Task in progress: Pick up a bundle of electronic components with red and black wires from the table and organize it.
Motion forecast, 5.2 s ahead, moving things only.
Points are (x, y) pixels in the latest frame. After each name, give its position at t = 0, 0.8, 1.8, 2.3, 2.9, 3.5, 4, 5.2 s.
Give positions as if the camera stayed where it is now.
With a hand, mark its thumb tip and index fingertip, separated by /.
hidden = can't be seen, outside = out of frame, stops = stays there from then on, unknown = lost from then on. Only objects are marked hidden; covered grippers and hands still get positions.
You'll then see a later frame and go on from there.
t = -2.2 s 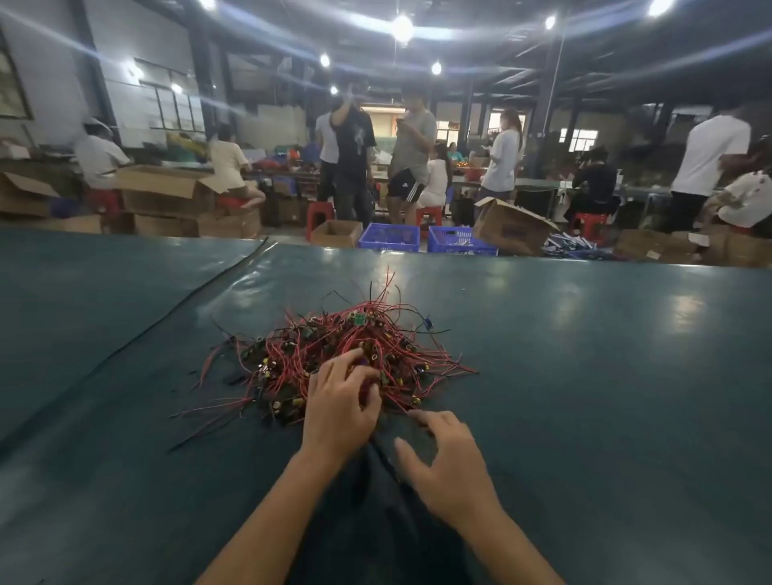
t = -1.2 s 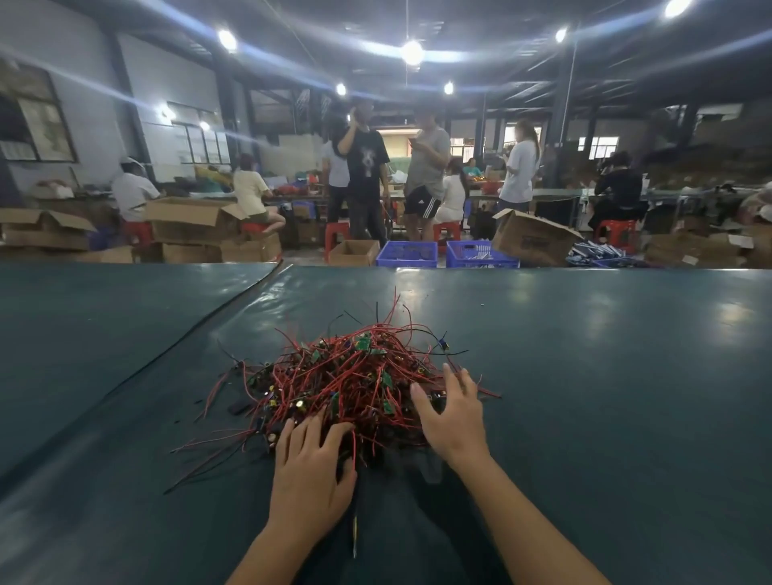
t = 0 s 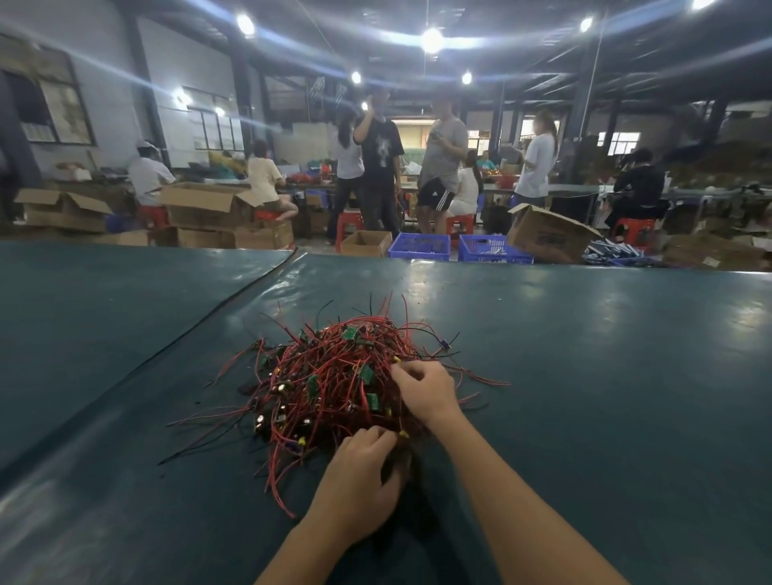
small circuit board with red and black wires: (402, 433) (488, 455) (459, 469) (452, 465) (459, 460) (450, 456) (464, 462) (450, 462)
left hand: (407, 451)/(407, 447) (480, 477)/(476, 440) (446, 458)/(429, 439) (442, 453)/(435, 453) (445, 454)/(439, 438) (465, 469)/(458, 446) (447, 454)/(446, 450) (463, 476)/(450, 472)
right hand: (392, 362)/(390, 371) (476, 454)/(482, 440) (475, 451)/(465, 468) (470, 456)/(462, 457) (476, 449)/(464, 461) (466, 451)/(457, 467) (484, 457)/(471, 470) (495, 448)/(488, 458)

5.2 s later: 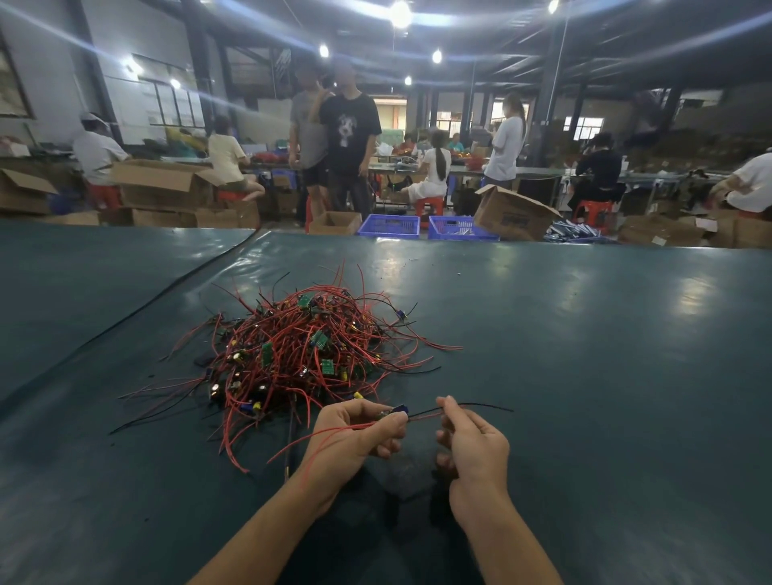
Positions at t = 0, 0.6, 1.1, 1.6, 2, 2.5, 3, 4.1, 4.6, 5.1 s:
small circuit board with red and black wires: (396, 413) (397, 415) (392, 412) (363, 383) (387, 423) (424, 399) (399, 413) (407, 433) (398, 432) (405, 436)
left hand: (405, 422)/(396, 422) (411, 423)/(399, 425) (400, 417)/(394, 421) (362, 379)/(373, 390) (405, 409)/(403, 430) (411, 427)/(415, 431) (396, 399)/(411, 434) (408, 419)/(392, 463) (403, 415)/(385, 460) (411, 421)/(388, 466)
right hand: (438, 399)/(431, 407) (481, 401)/(478, 386) (490, 395)/(488, 375) (480, 391)/(466, 380) (418, 387)/(392, 411) (423, 389)/(412, 395) (400, 401)/(392, 410) (458, 389)/(440, 395) (457, 397)/(454, 388) (486, 401)/(476, 393)

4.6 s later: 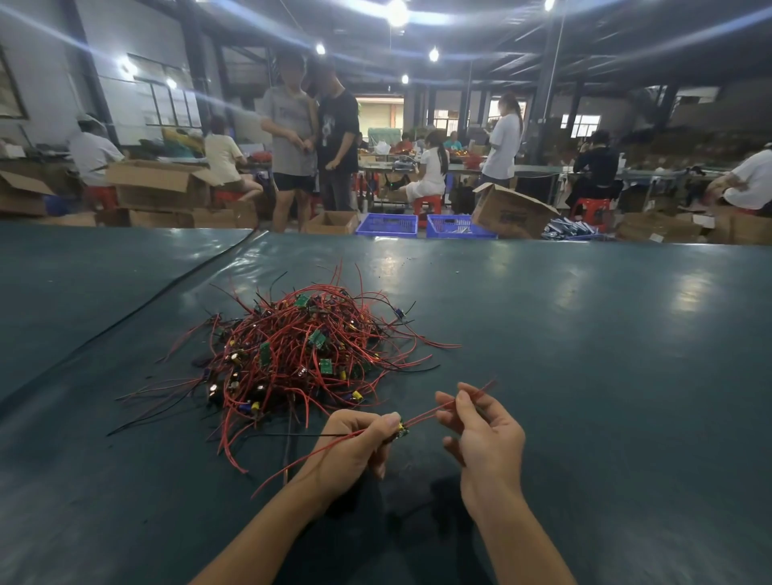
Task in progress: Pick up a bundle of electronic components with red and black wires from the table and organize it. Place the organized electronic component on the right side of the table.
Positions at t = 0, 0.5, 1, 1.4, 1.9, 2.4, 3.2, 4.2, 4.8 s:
small circuit board with red and black wires: (397, 431) (404, 435) (376, 397) (439, 415) (543, 418) (549, 421) (560, 428) stops
small circuit board with red and black wires: (356, 397) (356, 397) (356, 397) (356, 397) (356, 397) (359, 404) (403, 408) (405, 404) (406, 416)
left hand: (402, 414)/(384, 459) (410, 420)/(387, 465) (388, 394)/(383, 431) (415, 443)/(404, 422) (369, 419)/(362, 384) (368, 417)/(364, 400) (396, 419)/(403, 378) (396, 400)/(385, 404) (408, 416)/(392, 451)
right hand: (456, 395)/(453, 386) (485, 399)/(475, 391) (430, 382)/(421, 389) (443, 384)/(439, 395) (558, 388)/(571, 383) (478, 409)/(479, 413) (410, 393)/(399, 392) (412, 389)/(396, 400) (407, 398)/(389, 414)

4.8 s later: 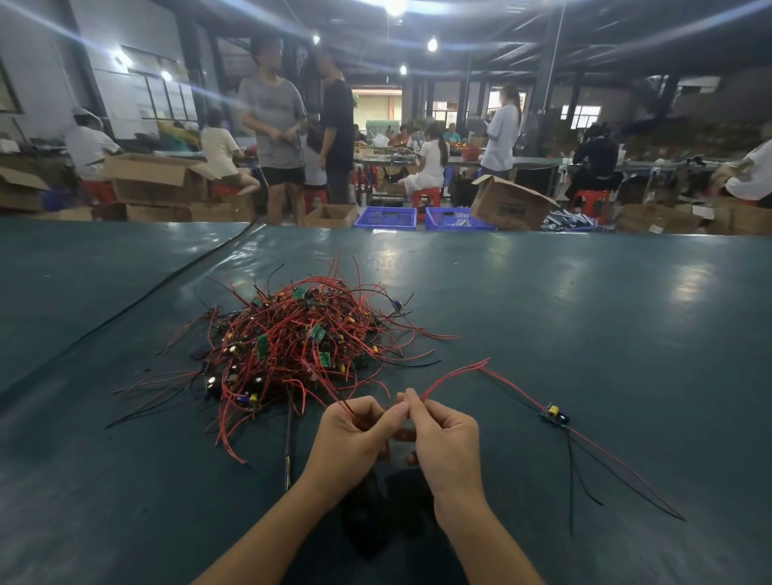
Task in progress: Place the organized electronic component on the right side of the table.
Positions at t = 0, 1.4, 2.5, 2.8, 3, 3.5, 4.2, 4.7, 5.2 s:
small circuit board with red and black wires: (402, 404) (400, 426) (396, 403) (409, 399) (391, 406) (406, 421) (401, 422) (388, 418) (522, 401)
left hand: (405, 405)/(389, 439) (413, 421)/(383, 449) (390, 383)/(408, 415) (421, 410)/(430, 427) (385, 380)/(401, 428) (415, 400)/(404, 453) (414, 406)/(397, 454) (391, 385)/(390, 439) (380, 405)/(373, 405)
right hand: (404, 388)/(386, 403) (480, 375)/(482, 380) (405, 375)/(387, 388) (422, 377)/(402, 396) (396, 384)/(375, 405) (470, 368)/(452, 376) (469, 366)/(447, 378) (388, 385)/(380, 445) (523, 403)/(509, 407)

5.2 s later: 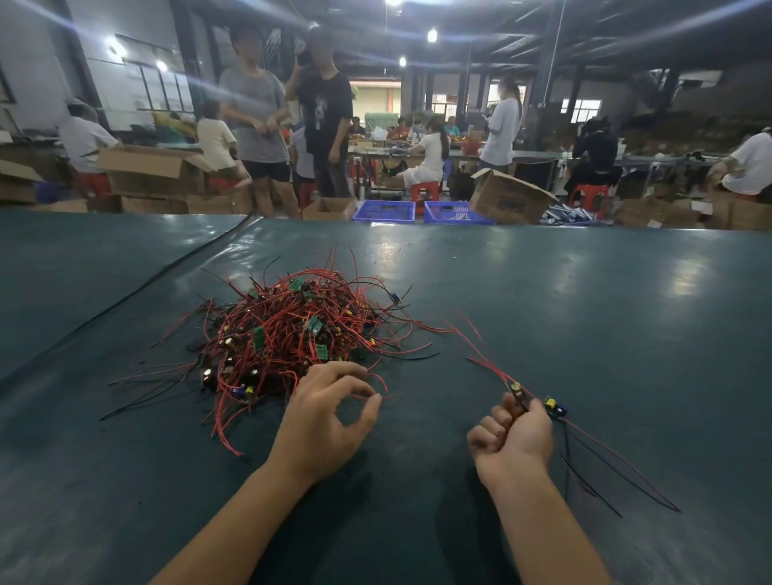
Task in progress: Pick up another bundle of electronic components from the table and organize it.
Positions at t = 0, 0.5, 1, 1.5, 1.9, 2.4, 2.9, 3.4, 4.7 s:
small circuit board with red and black wires: (520, 393) (527, 402) (534, 412) stops
small circuit board with red and black wires: (314, 326) (314, 326) (321, 326) (411, 374) (427, 387) (435, 386) (398, 382) (411, 392) (402, 397)
left hand: (377, 397)/(370, 397) (335, 347)/(317, 323) (325, 334)/(318, 315) (406, 387)/(418, 351) (402, 402)/(401, 377) (420, 402)/(418, 429) (392, 378)/(401, 378) (410, 390)/(421, 403) (416, 400)/(412, 419)
right hand: (520, 396)/(507, 400) (490, 386)/(489, 380) (483, 382)/(488, 363) (429, 361)/(406, 380) (439, 371)/(424, 380) (453, 369)/(445, 370) (408, 382)/(401, 380) (416, 381)/(410, 383) (484, 360)/(473, 360)

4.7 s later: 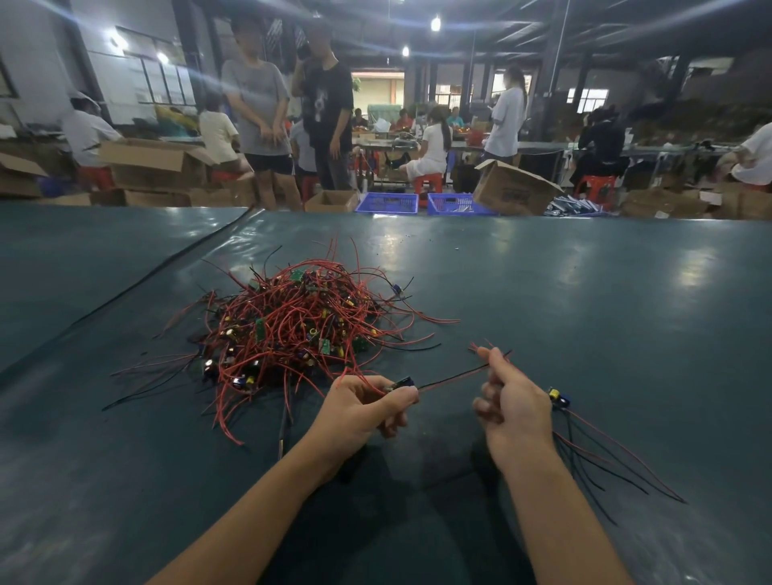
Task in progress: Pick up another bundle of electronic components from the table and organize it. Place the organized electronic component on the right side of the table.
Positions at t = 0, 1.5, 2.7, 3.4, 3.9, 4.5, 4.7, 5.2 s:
small circuit board with red and black wires: (402, 386) (390, 368) (413, 397) (411, 392) (401, 386) (430, 377) (486, 380) hidden
left hand: (416, 389)/(412, 409) (388, 359)/(402, 386) (412, 381)/(408, 431) (412, 382)/(410, 426) (402, 365)/(398, 423) (393, 369)/(409, 402) (384, 378)/(382, 386) (307, 368)/(305, 336)
right hand: (485, 350)/(474, 350) (406, 361)/(396, 376) (483, 362)/(467, 361) (487, 351)/(472, 358) (410, 361)/(392, 415) (432, 357)/(424, 396) (495, 365)/(485, 395) (491, 377)/(486, 377)

